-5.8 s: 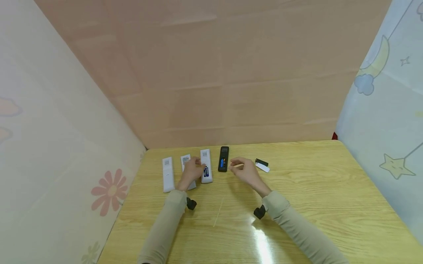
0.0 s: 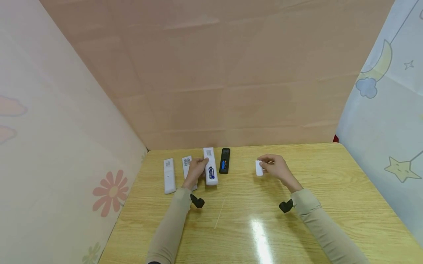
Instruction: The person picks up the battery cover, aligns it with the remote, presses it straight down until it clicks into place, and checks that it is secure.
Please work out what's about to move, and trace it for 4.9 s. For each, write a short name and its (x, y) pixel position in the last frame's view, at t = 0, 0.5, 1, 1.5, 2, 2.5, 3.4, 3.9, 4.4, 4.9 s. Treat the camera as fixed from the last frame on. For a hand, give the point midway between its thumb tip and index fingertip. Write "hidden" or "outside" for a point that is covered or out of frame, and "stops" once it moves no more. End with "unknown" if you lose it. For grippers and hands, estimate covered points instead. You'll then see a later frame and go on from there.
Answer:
white remote control: (210, 166) (213, 167) (218, 167) (224, 168) (228, 168) (232, 168) (236, 169) stops
white battery cover: (259, 168) (256, 167) (252, 167) (249, 168) (247, 168) (245, 169) (243, 171) (241, 172) stops
left hand: (209, 160) (212, 160) (216, 160) (223, 161) (228, 160) (231, 161) (236, 162) stops
right hand: (263, 163) (261, 162) (257, 161) (253, 162) (251, 163) (249, 164) (246, 164) (245, 165) stops

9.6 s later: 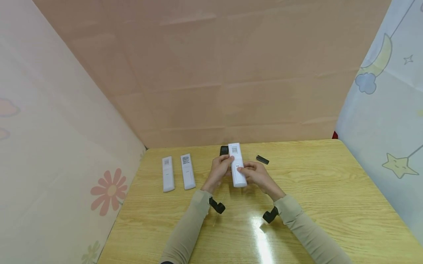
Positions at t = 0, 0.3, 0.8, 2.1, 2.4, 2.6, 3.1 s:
white remote control: (237, 165) (238, 165) (237, 164) (227, 163) (225, 163) (223, 164) (218, 163)
white battery cover: (239, 174) (239, 174) (239, 173) (229, 171) (227, 172) (225, 172) (220, 171)
left hand: (237, 157) (238, 156) (237, 155) (226, 155) (224, 156) (220, 156) (215, 154)
right hand: (242, 169) (243, 169) (242, 168) (237, 175) (234, 176) (232, 175) (227, 174)

